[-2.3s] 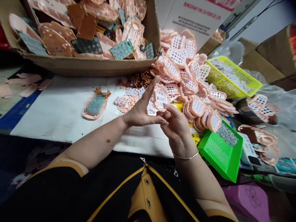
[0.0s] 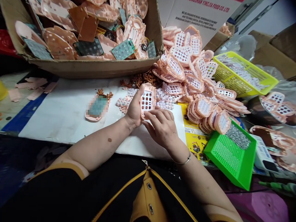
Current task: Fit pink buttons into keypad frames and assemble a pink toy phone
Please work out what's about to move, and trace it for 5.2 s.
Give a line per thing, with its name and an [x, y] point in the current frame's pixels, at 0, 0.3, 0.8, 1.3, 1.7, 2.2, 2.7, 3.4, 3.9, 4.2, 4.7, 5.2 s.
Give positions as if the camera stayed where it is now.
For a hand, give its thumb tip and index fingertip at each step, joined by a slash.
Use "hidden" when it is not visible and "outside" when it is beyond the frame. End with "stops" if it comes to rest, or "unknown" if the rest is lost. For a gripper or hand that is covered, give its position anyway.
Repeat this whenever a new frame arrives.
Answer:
pink toy phone front shell: [148, 100] [135, 91] [137, 91] [146, 98] [153, 102] [154, 102] [153, 101] [154, 101] [214, 102] [209, 106] stops
pink toy phone front shell: [175, 67] [175, 67] [175, 67] [175, 67] [175, 67] [175, 67] [175, 67] [175, 67] [175, 67] [175, 67] [173, 63] [152, 99]
small pink button strip: [145, 115] [138, 103] [139, 103] [146, 110] hidden hidden hidden hidden hidden hidden hidden hidden
white keypad button sheet: hidden hidden [166, 97] [173, 102] [158, 97] [155, 98] [152, 100] [154, 100] [215, 100] [209, 105] stops
left hand: [141, 84]/[155, 87] [124, 74]/[143, 78] [123, 74]/[143, 78] [137, 79]/[151, 87] [146, 86]/[158, 95] [148, 85]/[163, 93] [142, 84]/[164, 94] [137, 84]/[163, 92] [150, 84]/[163, 96] [146, 82]/[159, 94] [142, 82]/[153, 91] [154, 91]/[156, 86]
right hand: [144, 122]/[142, 115] [168, 111]/[167, 107] [171, 100]/[169, 105] [177, 99]/[174, 103] [163, 108]/[158, 102] [158, 112]/[150, 107] [146, 126]/[148, 101] [146, 127]/[148, 110] [208, 108]/[203, 101] [208, 105]/[204, 100] [176, 69]/[173, 72] unknown

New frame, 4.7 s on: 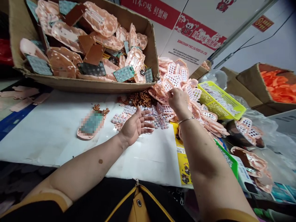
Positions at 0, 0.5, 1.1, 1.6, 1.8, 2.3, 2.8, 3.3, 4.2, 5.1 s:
pink toy phone front shell: [166, 88] [149, 124] [138, 121] [140, 119] [142, 121] [141, 120] [140, 120] [140, 119] [148, 132] [149, 129]
small pink button strip: hidden hidden [154, 127] [156, 127] [148, 130] [140, 130] [141, 130] [140, 129] hidden hidden
white keypad button sheet: hidden hidden hidden hidden hidden hidden [162, 124] [164, 126] [149, 128] [148, 127]
left hand: [140, 105]/[150, 113] [151, 116]/[152, 110] [138, 103]/[147, 106] [128, 100]/[147, 105] [129, 102]/[149, 107] [127, 103]/[148, 107] [127, 99]/[147, 105] [128, 99]/[145, 103] [145, 110]/[161, 121] [140, 107]/[158, 117]

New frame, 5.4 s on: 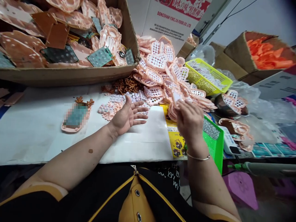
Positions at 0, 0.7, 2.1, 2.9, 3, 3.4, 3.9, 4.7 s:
pink toy phone front shell: [178, 100] hidden [187, 105] stops
pink toy phone front shell: [154, 76] [152, 76] [124, 94] [132, 102] [132, 103] [133, 103] [131, 102] [123, 93]
white keypad button sheet: [177, 97] hidden [187, 105] stops
small pink button strip: hidden hidden [142, 106] [138, 113] [136, 115] [134, 115] [134, 114] [129, 104]
left hand: [128, 93]/[144, 104] [126, 91]/[139, 102] [119, 89]/[128, 86] [130, 102]/[137, 96] [131, 103]/[138, 96] [131, 105]/[138, 97] [126, 102]/[136, 93] [118, 88]/[125, 83]
right hand: [174, 111]/[172, 104] [160, 83]/[159, 83] [143, 110]/[141, 109] [142, 116]/[138, 114] [140, 118]/[134, 116] [135, 126]/[132, 118] [139, 128]/[140, 111] [138, 117]/[136, 115]

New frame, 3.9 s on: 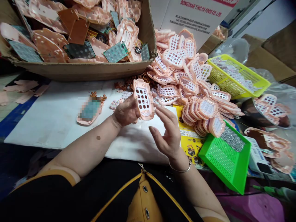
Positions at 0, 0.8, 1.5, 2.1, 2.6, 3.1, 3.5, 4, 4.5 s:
pink toy phone front shell: [143, 99] [134, 89] [145, 100] [148, 108] [148, 108] [149, 110] [148, 104] [197, 111] [206, 105]
small pink button strip: [146, 113] [141, 101] hidden hidden hidden hidden hidden hidden hidden
white keypad button sheet: hidden hidden [171, 101] [150, 105] [149, 106] [149, 107] [148, 102] [197, 109] [206, 103]
left hand: [139, 99]/[150, 90] [131, 84]/[139, 79] [143, 98]/[149, 93] [145, 108]/[157, 102] [145, 106]/[158, 102] [148, 111]/[158, 101] [143, 104]/[156, 98] [152, 105]/[158, 100] [151, 105]/[157, 100]
right hand: [150, 128]/[153, 110] [148, 115]/[147, 113] [177, 101]/[178, 96] [159, 120]/[147, 116] [145, 132]/[147, 104] [140, 133]/[147, 103] [141, 130]/[142, 109] [192, 125]/[193, 112] [205, 110]/[201, 107]

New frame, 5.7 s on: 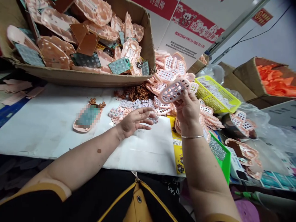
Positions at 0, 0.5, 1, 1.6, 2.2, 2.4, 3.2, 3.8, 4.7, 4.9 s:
pink toy phone front shell: [175, 91] [158, 111] [135, 107] [133, 105] [137, 108] [137, 109] [144, 111] [147, 116] [164, 132] [157, 134]
left hand: [153, 113]/[153, 111] [159, 122]/[147, 100] [130, 91]/[144, 96] [125, 88]/[143, 94] [131, 92]/[146, 99] [132, 93]/[148, 100] [142, 101]/[147, 103] [152, 118]/[154, 103] [163, 128]/[169, 118] [163, 129]/[164, 131]
right hand: [184, 89]/[181, 91] [168, 111]/[165, 112] [152, 122]/[150, 112] [141, 126]/[137, 124] [154, 118]/[156, 113] [152, 122]/[154, 116] [151, 127]/[153, 118] [151, 131]/[146, 125] [169, 123]/[167, 115] [165, 124]/[167, 114]

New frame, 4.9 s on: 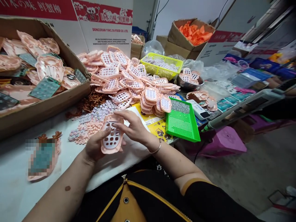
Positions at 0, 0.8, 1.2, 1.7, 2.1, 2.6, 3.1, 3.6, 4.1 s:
pink toy phone front shell: [112, 134] [103, 128] [102, 128] [102, 128] [100, 126] [79, 120] [82, 119] [95, 123] [98, 124]
pink toy phone shell with keypad: [166, 104] [163, 103] [162, 100] [161, 102] [162, 102] [152, 107] stops
small pink button strip: hidden [124, 121] [124, 121] [124, 121] [124, 121] [125, 123] [126, 124] [103, 127] [91, 138]
left hand: [111, 127]/[121, 126] [106, 123]/[112, 115] [106, 123]/[113, 116] [106, 122]/[113, 117] [99, 121]/[110, 115] [52, 111]/[82, 103] [55, 112]/[87, 107] [73, 112]/[100, 109] [80, 111]/[103, 111]
right hand: [117, 120]/[115, 111] [164, 99]/[165, 101] [155, 103]/[162, 96] [161, 99]/[165, 99] [166, 98]/[169, 99] [118, 130]/[116, 128] [132, 123]/[132, 122] [117, 128]/[111, 126] [107, 150]/[98, 139]

